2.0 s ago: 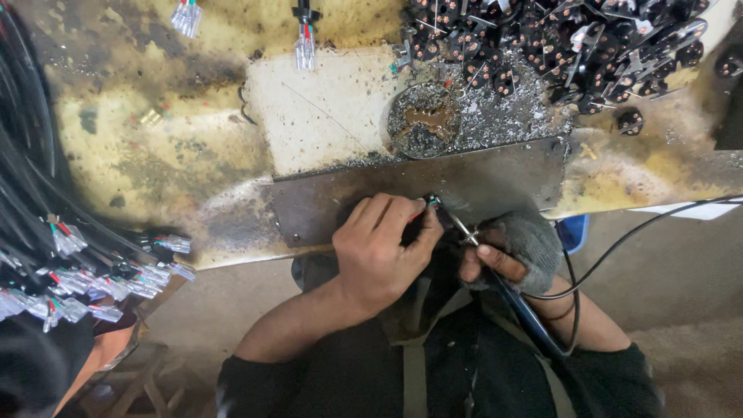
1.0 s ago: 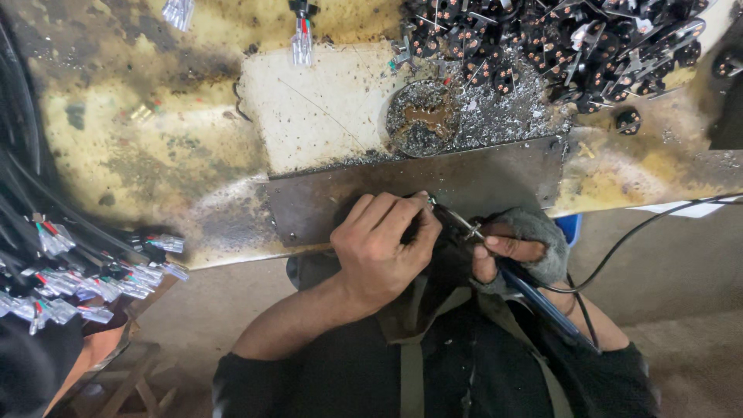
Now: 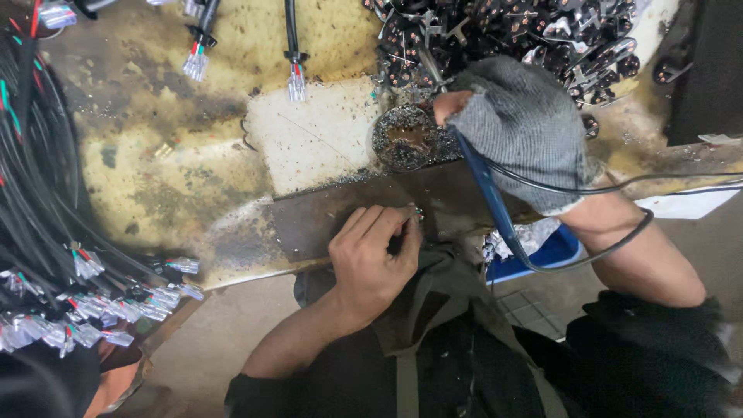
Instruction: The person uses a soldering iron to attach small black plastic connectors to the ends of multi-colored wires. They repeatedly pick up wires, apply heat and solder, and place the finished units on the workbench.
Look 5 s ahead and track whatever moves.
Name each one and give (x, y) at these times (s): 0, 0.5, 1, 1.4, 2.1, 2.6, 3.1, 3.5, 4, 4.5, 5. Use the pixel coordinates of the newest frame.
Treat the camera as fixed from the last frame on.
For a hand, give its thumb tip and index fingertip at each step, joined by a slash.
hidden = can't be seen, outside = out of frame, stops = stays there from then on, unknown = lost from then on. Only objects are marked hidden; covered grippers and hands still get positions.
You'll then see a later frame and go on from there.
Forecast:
blue-handled soldering iron: (476, 168) (478, 159) (523, 234) (505, 222) (508, 239) (494, 237) (489, 240) (489, 232) (490, 223) (495, 225) (551, 223)
black cable with colored wires: (392, 244) (396, 249) (395, 248) (391, 239) (398, 245) (398, 243) (392, 242) (283, 65) outside stops
black cable with colored wires: hidden hidden hidden hidden hidden hidden hidden hidden outside (87, 135) (379, 271)
small round black connector: (418, 214) (420, 220) (422, 218) (418, 210) (425, 215) (424, 212) (425, 210) outside outside stops
small round black connector: hidden hidden (484, 184) (475, 190) (458, 202) (451, 195) (450, 194) (441, 198) (428, 203) stops
left hand: (413, 219)/(410, 213) (413, 226)/(412, 220) (413, 223)/(413, 214) (411, 215)/(409, 208) (414, 223)/(414, 214) (414, 221)/(413, 211) (409, 224)/(402, 206) (286, 129)/(297, 25) (29, 227)/(26, 221) (95, 162)/(78, 177) (394, 277)/(395, 257)
right hand: (474, 125)/(491, 139) (471, 121)/(475, 118) (480, 187)/(520, 186) (511, 185)/(484, 146) (446, 217)/(491, 184) (438, 208)/(478, 188) (433, 224)/(444, 203) (437, 192)/(475, 176) (450, 201)/(470, 179) (449, 198)/(464, 178) (485, 184)/(531, 165)

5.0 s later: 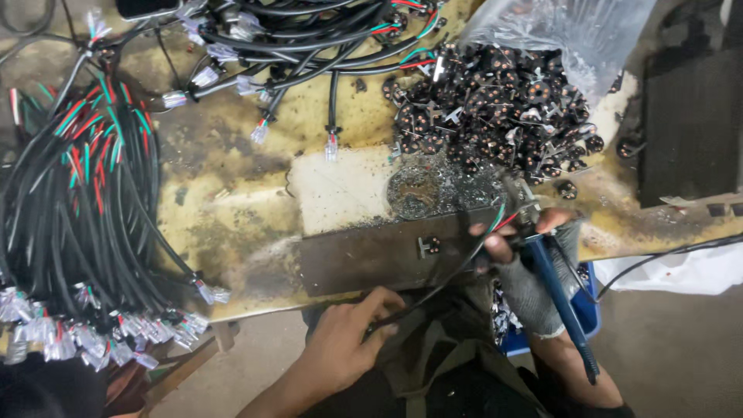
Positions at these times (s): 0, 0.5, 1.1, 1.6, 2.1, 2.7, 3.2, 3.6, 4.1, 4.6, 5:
blue-handled soldering iron: (550, 279) (512, 284) (490, 297) (489, 293) (505, 282) (501, 298) (474, 299) (482, 314) (498, 353) (506, 359) (513, 361)
black cable with colored wires: (389, 319) (400, 290) (389, 287) (383, 291) (395, 297) (387, 295) (360, 243) (379, 280) (395, 287) (403, 289) (405, 290)
left hand: (403, 326)/(405, 307) (433, 272)/(427, 265) (409, 258)/(403, 255) (414, 270)/(412, 267) (428, 292)/(423, 273) (422, 279)/(414, 270) (382, 217)/(370, 221) (411, 263)/(401, 260) (420, 272)/(412, 266) (428, 274)/(418, 266) (429, 274)/(418, 264)
right hand: (487, 239)/(529, 225) (440, 266)/(470, 241) (430, 272)/(453, 260) (429, 270)/(433, 265) (438, 280)/(469, 247) (433, 279)/(453, 270) (459, 255)/(448, 266) (439, 290)/(472, 262) (457, 308)/(478, 318) (472, 318)/(481, 329) (482, 324)/(483, 329)

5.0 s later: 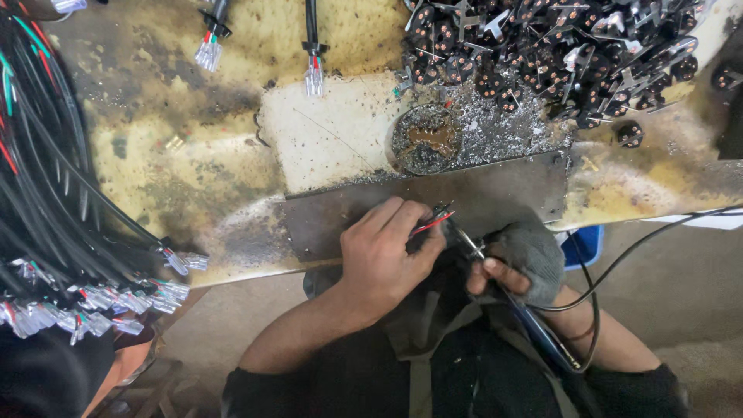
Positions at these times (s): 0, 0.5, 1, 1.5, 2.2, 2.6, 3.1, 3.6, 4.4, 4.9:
blue-handled soldering iron: (515, 304) (531, 292) (525, 280) (515, 248) (522, 262) (515, 252) (512, 252) (490, 259) (479, 261) (503, 304)
black cable with colored wires: (409, 244) (410, 240) (409, 241) (405, 234) (404, 230) (396, 241) (348, 197) (352, 223) (381, 238) (395, 240)
small round black connector: (442, 211) (442, 211) (442, 211) (443, 214) (440, 217) (445, 218) (404, 187) (418, 223) (437, 234) (438, 223)
left hand: (436, 226)/(425, 217) (436, 223)/(423, 216) (435, 221)/(423, 219) (428, 221)/(417, 212) (429, 221)/(419, 209) (431, 222)/(424, 214) (377, 171)/(366, 180) (386, 202)/(382, 208) (411, 225)/(402, 224) (420, 226)/(408, 226)
right hand: (486, 267)/(487, 272) (491, 237)/(491, 244) (494, 240)/(519, 230) (442, 209)/(468, 201) (466, 227)/(461, 221) (448, 222)/(487, 198) (439, 221)/(485, 197) (440, 236)/(468, 217) (446, 230)/(447, 240) (452, 264)/(456, 269)

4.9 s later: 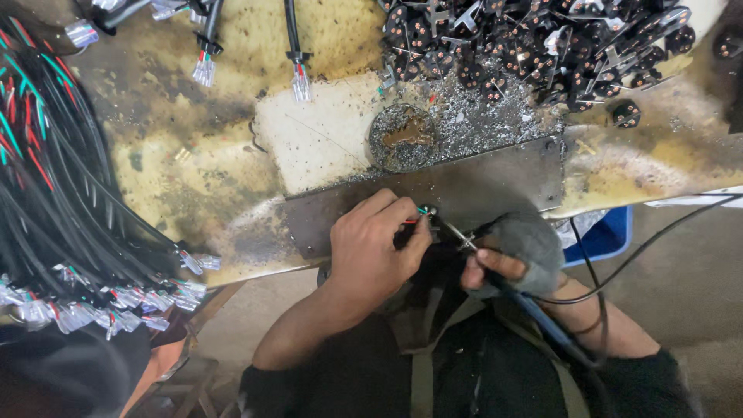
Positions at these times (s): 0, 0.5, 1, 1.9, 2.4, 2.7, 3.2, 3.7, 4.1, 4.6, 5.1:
blue-handled soldering iron: (517, 296) (535, 290) (533, 291) (550, 288) (535, 292) (558, 275) (545, 148) (540, 222) (502, 262) (511, 233) (512, 226)
black cable with colored wires: (399, 236) (403, 233) (406, 236) (408, 236) (408, 234) (409, 233) (408, 228) (409, 225) (409, 227) (414, 228) (416, 227)
small round black connector: (428, 215) (429, 213) (431, 215) (433, 214) (433, 211) (435, 210) (430, 205) (430, 202) (430, 202) (436, 203) (436, 200)
small round black connector: hidden hidden hidden hidden hidden hidden hidden (495, 169) (518, 164) (474, 201) (472, 202)
left hand: (424, 221)/(411, 221) (427, 221)/(413, 217) (430, 223)/(413, 219) (429, 223)/(416, 216) (430, 220)/(415, 213) (430, 220)/(415, 215) (427, 212)/(414, 208) (429, 211)/(415, 206) (428, 211)/(413, 208) (434, 211)/(418, 210) (435, 213)/(420, 211)
right hand: (464, 257)/(467, 262) (482, 234)/(489, 247) (481, 249)/(498, 263) (487, 230)/(493, 224) (489, 250)/(494, 266) (499, 233)/(506, 240) (511, 108)/(526, 92) (509, 193)/(508, 178) (494, 211)/(478, 179) (458, 205)/(496, 183) (453, 200)/(492, 177)

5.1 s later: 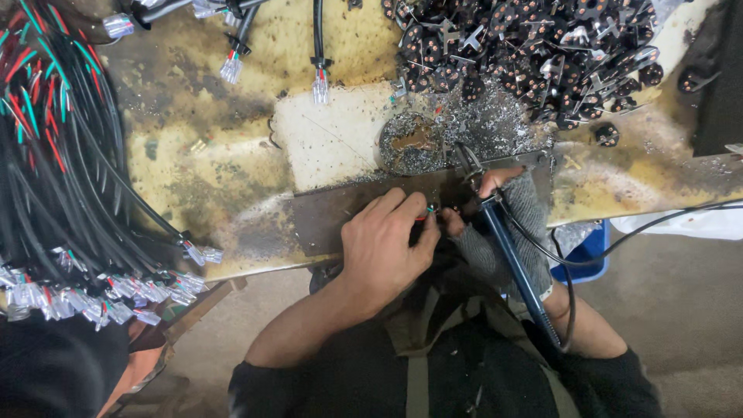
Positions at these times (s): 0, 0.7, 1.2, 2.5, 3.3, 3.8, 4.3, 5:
blue-handled soldering iron: (503, 238) (504, 236) (527, 233) (511, 242) (510, 249) (480, 257) (499, 271) (509, 298)
black cable with colored wires: (413, 232) (275, 16) stops
black cable with colored wires: hidden hidden (387, 261) (407, 241) (389, 245) (360, 193) (390, 244) (398, 239)
small round black connector: (468, 209) (446, 199) (444, 199) (444, 199) (444, 199) (443, 204) (434, 210) (434, 210)
left hand: (430, 222)/(416, 219) (243, 147)/(178, 97) (391, 269)/(395, 241) (425, 222)/(419, 214) (421, 224)/(412, 219) (385, 173)/(371, 178) (425, 224)/(416, 219) (427, 224)/(413, 221)
right hand: (447, 212)/(485, 191) (444, 204)/(491, 187) (481, 206)/(512, 188) (446, 224)/(485, 199) (443, 222)/(486, 202) (479, 214)/(460, 221) (449, 242)/(486, 211) (468, 257)/(471, 259)

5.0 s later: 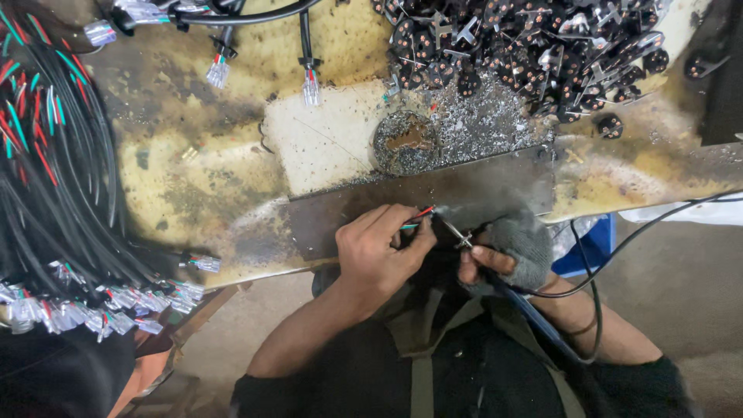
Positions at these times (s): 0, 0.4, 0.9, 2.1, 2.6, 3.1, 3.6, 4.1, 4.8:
blue-handled soldering iron: (513, 294) (515, 294) (523, 293) (522, 300) (516, 297) (497, 239) (505, 244) (510, 243) (497, 252)
black cable with colored wires: (398, 238) (402, 237) (403, 238) (408, 234) (408, 234) (406, 230) (394, 235) (398, 243) (360, 205)
small round black connector: (433, 212) (433, 212) (433, 212) (433, 212) (433, 212) (443, 204) (430, 203) (433, 217) (410, 208)
left hand: (428, 222)/(414, 220) (429, 221)/(414, 220) (431, 220)/(419, 217) (435, 218)/(418, 218) (435, 218)/(419, 217) (434, 223)/(416, 216) (423, 215)/(418, 206) (424, 221)/(421, 211) (390, 184)/(382, 190)
right hand: (471, 254)/(474, 255) (482, 257)/(490, 252) (484, 256)/(494, 254) (474, 248)/(481, 237) (476, 266)/(451, 250) (446, 220)/(479, 205) (438, 210)/(448, 210) (446, 211)/(484, 189) (436, 234)/(471, 205)

